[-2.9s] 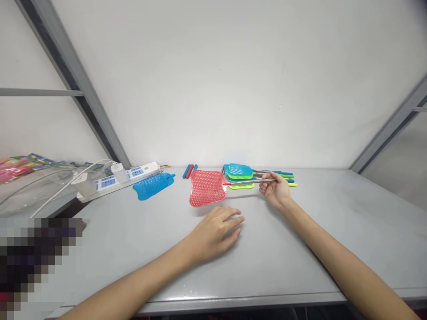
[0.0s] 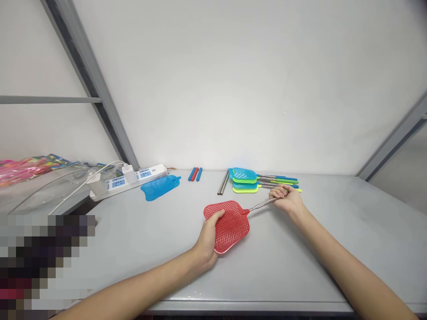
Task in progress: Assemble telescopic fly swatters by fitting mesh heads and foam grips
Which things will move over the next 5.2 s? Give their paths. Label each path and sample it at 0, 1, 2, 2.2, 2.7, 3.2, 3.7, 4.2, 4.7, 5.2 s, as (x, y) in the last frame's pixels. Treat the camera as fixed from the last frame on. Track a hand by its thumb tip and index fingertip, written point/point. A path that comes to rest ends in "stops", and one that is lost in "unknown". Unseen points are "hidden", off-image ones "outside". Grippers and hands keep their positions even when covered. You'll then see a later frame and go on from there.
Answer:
left hand: (226, 211)/(233, 211) (219, 206)/(228, 206) (214, 206)/(223, 211) (214, 206)/(223, 208) (215, 205)/(223, 207) (215, 205)/(225, 207) (216, 205)/(226, 211) (217, 208)/(224, 218) (218, 209)/(225, 217) (216, 207)/(223, 209)
right hand: (279, 187)/(288, 190) (289, 181)/(283, 179) (290, 181)/(285, 179) (286, 187)/(291, 188) (286, 187)/(293, 187) (291, 182)/(293, 187) (285, 185)/(293, 194) (287, 188)/(292, 199) (287, 190)/(292, 200) (285, 193)/(290, 203)

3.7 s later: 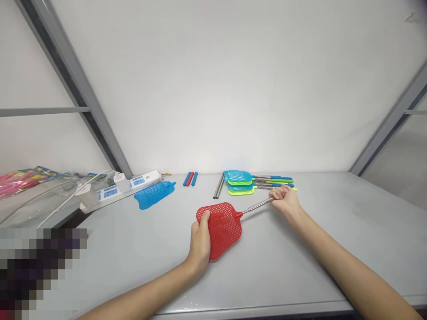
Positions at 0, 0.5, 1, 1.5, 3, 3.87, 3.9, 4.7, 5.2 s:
red fly swatter with metal shaft: (226, 226) (225, 228) (226, 230) (224, 225) (231, 222) (234, 218) (234, 218) (240, 210) (240, 209)
left hand: (211, 211)/(222, 216) (211, 214)/(219, 224) (213, 214)/(220, 222) (211, 212)/(219, 214) (221, 209)/(229, 212) stops
right hand: (280, 186)/(288, 194) (282, 188)/(287, 199) (282, 190)/(287, 200) (280, 193)/(285, 203) (270, 193)/(275, 198) (274, 189)/(279, 194) (274, 189)/(279, 193) (281, 186)/(285, 191) (282, 186)/(286, 190)

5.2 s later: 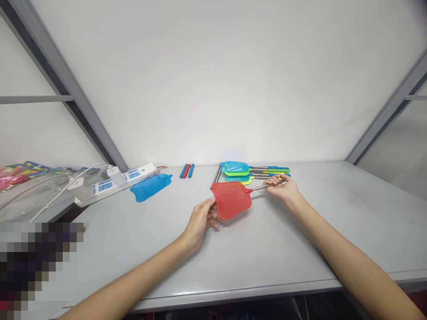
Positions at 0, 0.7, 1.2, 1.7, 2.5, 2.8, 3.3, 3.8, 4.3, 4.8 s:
red fly swatter with metal shaft: (237, 198) (237, 200) (239, 200) (238, 200) (237, 200) (238, 199) (238, 201) (240, 200) (237, 202) (233, 208)
left hand: (217, 200)/(224, 204) (221, 202)/(221, 209) (223, 205)/(220, 210) (223, 204)/(219, 210) (221, 205)/(220, 209) (221, 204)/(221, 208) (221, 204)/(222, 211) (223, 205)/(222, 213) (223, 201)/(229, 210) (222, 203)/(231, 200)
right hand: (278, 176)/(282, 179) (277, 174)/(282, 178) (282, 168)/(285, 172) (280, 169)/(284, 174) (281, 168)/(285, 173) (281, 167)/(285, 173) (282, 167)/(286, 173) (282, 168)/(286, 174) (279, 167)/(283, 172) (276, 165)/(279, 172)

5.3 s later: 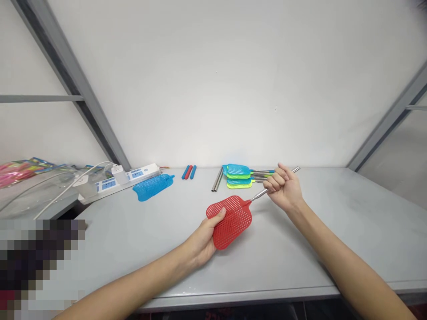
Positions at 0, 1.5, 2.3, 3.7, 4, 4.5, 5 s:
red fly swatter with metal shaft: (236, 217) (230, 212) (230, 221) (224, 209) (221, 209) (223, 214) (223, 215)
left hand: (226, 208)/(235, 207) (225, 210)/(226, 220) (226, 230)/(229, 222) (222, 201)/(225, 195) (219, 202)/(222, 198) (221, 206)/(224, 203) (221, 206)/(224, 202)
right hand: (279, 166)/(287, 181) (272, 178)/(278, 192) (265, 185)/(273, 197) (247, 190)/(265, 204) (243, 195)/(255, 211) (241, 199)/(253, 212) (242, 200)/(253, 212)

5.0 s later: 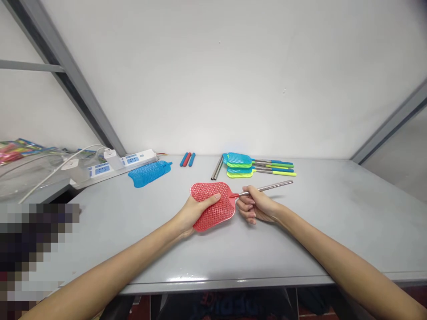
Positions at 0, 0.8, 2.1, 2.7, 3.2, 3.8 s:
red fly swatter with metal shaft: (222, 204) (222, 194) (215, 188) stops
left hand: (220, 195)/(223, 191) (217, 186)/(220, 183) (205, 179)/(207, 173) (208, 178)/(205, 177) (195, 170)/(193, 174) (196, 172)/(195, 174)
right hand: (242, 189)/(253, 202) (243, 179)/(255, 192) stops

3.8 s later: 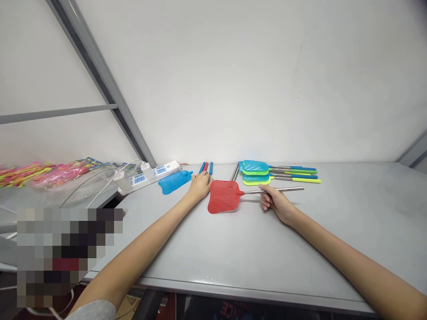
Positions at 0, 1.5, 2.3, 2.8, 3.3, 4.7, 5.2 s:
red fly swatter with metal shaft: (230, 196) (230, 195) (237, 193) (248, 176) (247, 175) hidden hidden
red foam grip: (206, 168) (209, 177) (206, 177) (209, 169) (215, 169) (201, 163) (204, 157)
left hand: (213, 179)/(213, 181) (201, 188)/(214, 186) (204, 186)/(208, 183) (203, 185)/(203, 188) (201, 181)/(200, 187) (197, 179)/(201, 183) (198, 171)/(203, 177)
right hand: (260, 185)/(271, 200) (260, 185)/(272, 200) (268, 183)/(279, 198) (279, 178)/(286, 193) (279, 175)/(286, 188) unknown

